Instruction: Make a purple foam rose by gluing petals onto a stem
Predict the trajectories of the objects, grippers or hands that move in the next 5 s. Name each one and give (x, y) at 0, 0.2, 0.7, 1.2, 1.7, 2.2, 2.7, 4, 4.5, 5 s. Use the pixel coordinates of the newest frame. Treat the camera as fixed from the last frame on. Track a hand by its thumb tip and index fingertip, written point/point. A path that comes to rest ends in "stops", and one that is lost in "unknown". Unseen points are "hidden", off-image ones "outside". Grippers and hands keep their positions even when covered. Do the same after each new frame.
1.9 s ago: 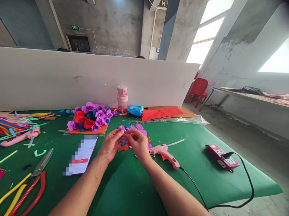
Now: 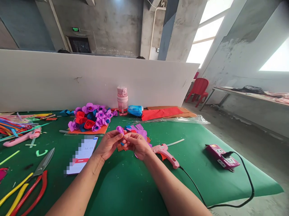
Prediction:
purple foam rosebud on a thin stem: (120, 130) (121, 130) (122, 127) (121, 127) (120, 124) (121, 127) (120, 127) (127, 129) (125, 128) (128, 129)
left hand: (124, 135)/(125, 135) (125, 135)/(125, 136) (125, 134)/(126, 131) (126, 134)/(125, 133) (124, 132)/(124, 130) (123, 131)/(121, 131) (123, 131)/(122, 131) (130, 137)/(130, 137) (130, 137)/(130, 138) (133, 139)/(132, 139)
right hand: (125, 136)/(125, 139) (125, 136)/(124, 139) (128, 132)/(126, 134) (126, 133)/(128, 134) (125, 134)/(125, 138) (123, 135)/(124, 139) (123, 135)/(125, 139) (127, 134)/(127, 135) (128, 132)/(127, 135) (128, 135)/(129, 138)

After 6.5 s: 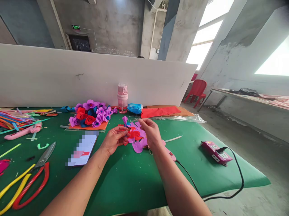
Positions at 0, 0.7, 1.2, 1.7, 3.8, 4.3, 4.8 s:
purple foam rosebud on a thin stem: (125, 121) (128, 124) (127, 125) (130, 128) (132, 130) stops
pink corded hot glue gun: (168, 151) (162, 147) (164, 146) (157, 140) (148, 137) stops
left hand: (130, 131)/(128, 130) (130, 131)/(128, 133) (130, 132)/(127, 134) (133, 134)/(131, 135) (135, 139)/(133, 139) stops
right hand: (139, 119)/(139, 122) (161, 148)/(168, 154) (167, 146)/(171, 153) (160, 140)/(155, 145) (150, 144)/(148, 144) stops

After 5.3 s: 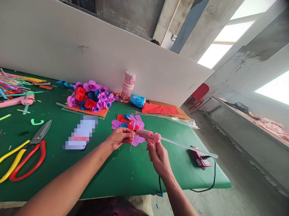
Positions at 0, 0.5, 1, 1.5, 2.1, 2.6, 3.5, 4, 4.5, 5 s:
purple foam rosebud on a thin stem: (133, 125) (133, 125) (134, 125) (134, 125) (134, 126) (134, 126) (132, 119) (127, 116) (120, 108) (127, 108)
pink corded hot glue gun: (151, 138) (152, 138) (152, 138) (153, 138) (151, 137) (153, 137) (162, 139) (160, 141) (161, 144) (161, 144)
left hand: (135, 134)/(134, 134) (135, 134)/(134, 133) (136, 134)/(134, 133) (135, 134)/(134, 133) (135, 134)/(135, 133) (135, 134)/(134, 133) (134, 130)/(134, 129) (130, 125)/(129, 125) (125, 119)/(123, 118) (123, 117)/(120, 123)
right hand: (151, 143)/(147, 142) (151, 143)/(148, 146) (151, 141)/(148, 148) (152, 141)/(149, 146) (152, 141)/(148, 146) (153, 141)/(148, 146) (161, 142)/(158, 143) (161, 143)/(165, 151) (122, 125)/(122, 127) (128, 123)/(128, 126)

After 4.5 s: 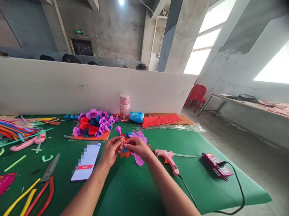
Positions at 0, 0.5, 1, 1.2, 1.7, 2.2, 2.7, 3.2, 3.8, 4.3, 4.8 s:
purple foam rosebud on a thin stem: (119, 130) (126, 128) (125, 128) (124, 129) (123, 130) (121, 132) (125, 133) (120, 133) (118, 133) (129, 149) (137, 130)
left hand: (124, 140)/(124, 139) (123, 137)/(121, 144) (118, 134)/(116, 146) (122, 137)/(120, 140) (124, 138)/(125, 138) (127, 141)/(126, 143) (130, 142)/(128, 145) (125, 141)/(123, 143) (121, 144)/(121, 147) (131, 163)/(131, 162) (131, 170)/(128, 174)
right hand: (123, 145)/(124, 148) (129, 143)/(130, 146) (128, 143)/(129, 147) (127, 145)/(128, 148) (127, 145)/(128, 149) (134, 137)/(133, 141) (127, 146)/(129, 147) (126, 153)/(128, 155) (130, 208)/(123, 207) (130, 162)/(128, 162) (132, 139)/(132, 141)

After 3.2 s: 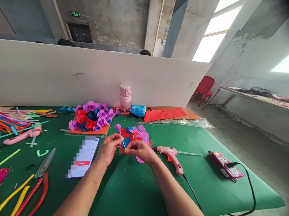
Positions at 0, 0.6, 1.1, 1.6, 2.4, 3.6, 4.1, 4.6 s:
purple foam rosebud on a thin stem: (118, 128) (115, 130) (128, 148) (137, 126) (129, 131) (125, 133) (126, 132) (127, 131)
left hand: (124, 137)/(122, 139) (118, 143)/(118, 146) (129, 165)/(130, 163) (130, 171)/(126, 175) (124, 134)/(126, 134) (129, 138)/(129, 139) (129, 139)/(128, 138) (126, 136)/(127, 136)
right hand: (124, 151)/(127, 153) (128, 214)/(119, 214) (128, 165)/(126, 163) (132, 137)/(132, 138) (130, 139)/(130, 141) (128, 141)/(128, 145) (130, 142)/(128, 144) (129, 139)/(129, 142)

